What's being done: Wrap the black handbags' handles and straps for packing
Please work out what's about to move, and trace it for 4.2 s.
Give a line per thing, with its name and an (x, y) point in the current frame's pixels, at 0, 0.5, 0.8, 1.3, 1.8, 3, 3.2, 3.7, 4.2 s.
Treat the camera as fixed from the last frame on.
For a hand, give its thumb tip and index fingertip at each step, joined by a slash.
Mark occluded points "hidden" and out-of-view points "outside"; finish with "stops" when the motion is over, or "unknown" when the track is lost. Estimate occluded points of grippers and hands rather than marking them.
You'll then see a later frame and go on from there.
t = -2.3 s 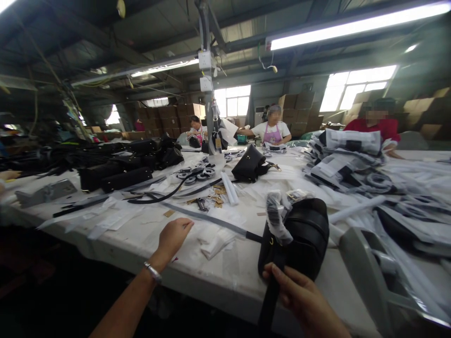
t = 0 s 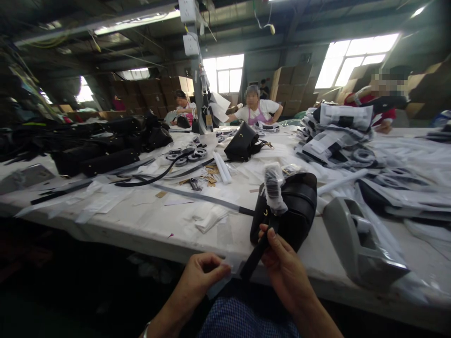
translucent wrapping sleeve: (223, 280) (211, 292) (210, 297) (212, 288) (215, 292) (248, 265) (256, 261) (259, 256) (261, 235)
left hand: (233, 265)/(228, 273) (223, 258)/(228, 257) (225, 261)/(226, 252) (221, 257)/(225, 262) (228, 270)/(227, 270) (261, 234)/(264, 236) (269, 220)/(269, 220) (262, 224)/(264, 231) (258, 234)/(265, 228)
right hand: (270, 230)/(262, 226) (266, 226)/(260, 222) (266, 227)/(261, 223) (265, 227)/(260, 224) (264, 227)/(259, 223) (275, 235)/(263, 237) (277, 231)/(271, 231) (268, 223)/(266, 233) (266, 219)/(269, 240)

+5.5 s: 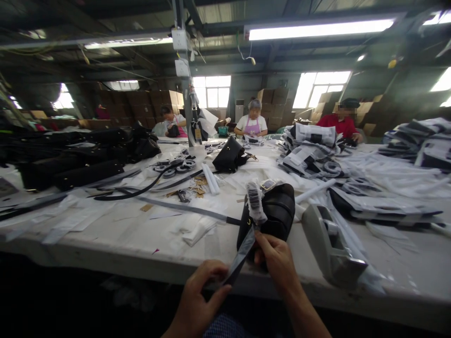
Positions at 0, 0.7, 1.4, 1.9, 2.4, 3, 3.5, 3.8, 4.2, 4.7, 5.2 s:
translucent wrapping sleeve: (238, 260) (237, 268) (241, 256) (243, 256) (242, 257) (242, 258) (239, 264) (238, 265) (237, 266) (234, 275) (227, 278)
left hand: (227, 283)/(226, 273) (256, 238)/(253, 244) (256, 242)/(250, 240) (257, 243)/(251, 240) (256, 244)/(252, 239) (254, 242)/(252, 240) (253, 238)/(252, 250) (252, 241)/(250, 254) (255, 242)/(251, 255) (256, 244)/(255, 257) (251, 241)/(251, 250)
right hand: (255, 230)/(251, 250) (255, 230)/(254, 252) (351, 244)/(343, 248) (363, 271)/(355, 271) (285, 264)/(282, 271) (255, 236)/(255, 243) (260, 240)/(255, 246) (256, 242)/(253, 247) (253, 242)/(251, 244) (249, 241)/(250, 248) (252, 239)/(238, 236)

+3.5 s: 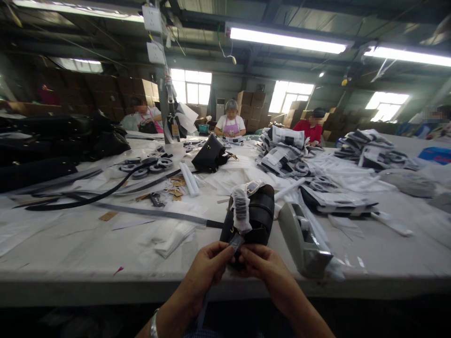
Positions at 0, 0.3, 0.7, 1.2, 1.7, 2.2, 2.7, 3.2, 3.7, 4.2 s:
black handbag with wrapped handle: (249, 223) (249, 223) (250, 224) (250, 222) (250, 222) (246, 229) (250, 227) (263, 229) (250, 203) (253, 208)
translucent wrapping sleeve: (220, 272) (219, 273) (217, 275) (214, 285) (207, 291) (230, 263) stops
left hand: (235, 245)/(234, 257) (234, 247)/(232, 262) (236, 248)/(232, 263) (238, 251)/(236, 264) (233, 248)/(232, 257) (224, 235)/(226, 234) (236, 183)/(248, 197) (260, 197)/(264, 195) (302, 199)/(308, 189) (210, 199)/(209, 187)
right hand: (242, 246)/(237, 252) (237, 248)/(234, 252) (234, 249)/(233, 250) (230, 247)/(231, 255) (233, 246)/(219, 243) (261, 220)/(256, 214) (248, 235)/(246, 228) (270, 173)/(257, 188) (267, 138)/(265, 150) (250, 134)/(243, 132)

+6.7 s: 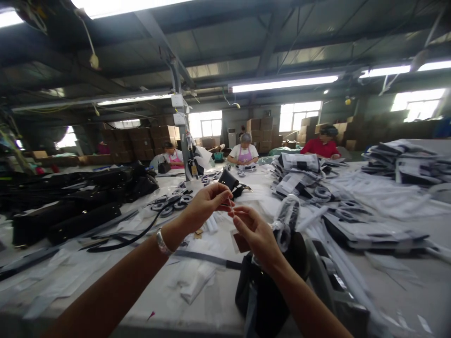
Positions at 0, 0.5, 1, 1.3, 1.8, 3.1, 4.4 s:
paper hang tag with string: (242, 241) (273, 275) (269, 264) (277, 262) (273, 260) (276, 272) (257, 258)
left hand: (233, 193)/(231, 196) (254, 206)/(251, 210) (258, 217)/(252, 221) (260, 228)/(258, 228) (269, 258)/(273, 255) (254, 258)/(256, 244) (251, 257)/(252, 239)
right hand: (234, 217)/(233, 211) (262, 241)/(260, 243) (263, 248)/(260, 250) (283, 245)/(280, 250) (272, 250)/(272, 257) (274, 273)/(271, 264) (267, 249)/(256, 245)

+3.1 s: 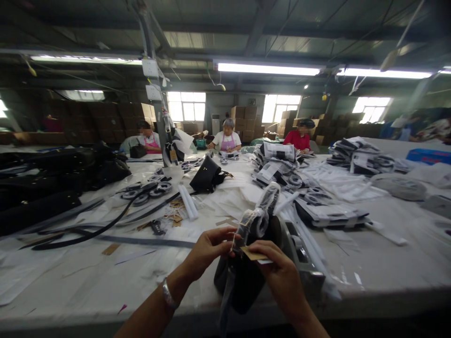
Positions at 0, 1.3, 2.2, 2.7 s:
black handbag with wrapped handle: (246, 269) (246, 269) (250, 270) (258, 271)
paper hang tag with string: (255, 254) (237, 244) (217, 288) (237, 242)
left hand: (235, 243)/(237, 230) (231, 244)/(233, 226) (210, 288)/(207, 275) (233, 253)/(238, 242)
right hand: (253, 256)/(250, 248) (249, 234)/(237, 231) (249, 233)/(245, 246) (243, 227)/(238, 232)

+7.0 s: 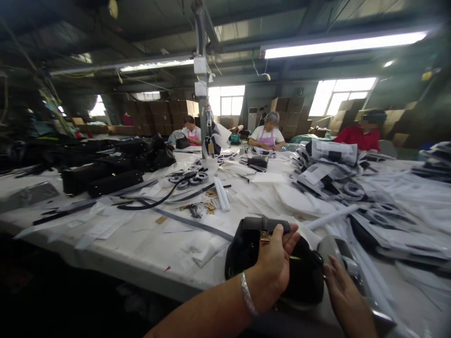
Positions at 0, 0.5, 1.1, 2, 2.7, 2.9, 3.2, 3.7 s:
black handbag with gold clasp: (271, 261) (272, 260) (272, 260) (272, 260) (272, 260) (273, 268) (273, 269) (261, 279)
long black strap in translucent sleeve: (194, 223) (194, 223) (198, 217) (215, 242) (242, 243) (252, 248) stops
left hand: (282, 226)/(287, 226) (231, 217)/(232, 220) (227, 215)/(226, 214) (246, 231)/(247, 232) (307, 242)/(310, 233) (312, 240)/(318, 233) (317, 250)/(316, 243) (305, 263)/(308, 253)
right hand: (326, 263)/(327, 255) (318, 278)/(318, 262) (323, 272)/(320, 255) (307, 230)/(295, 229) (332, 251)/(327, 236) (313, 257)/(310, 240) (307, 257)/(306, 252) (298, 271)/(302, 267)

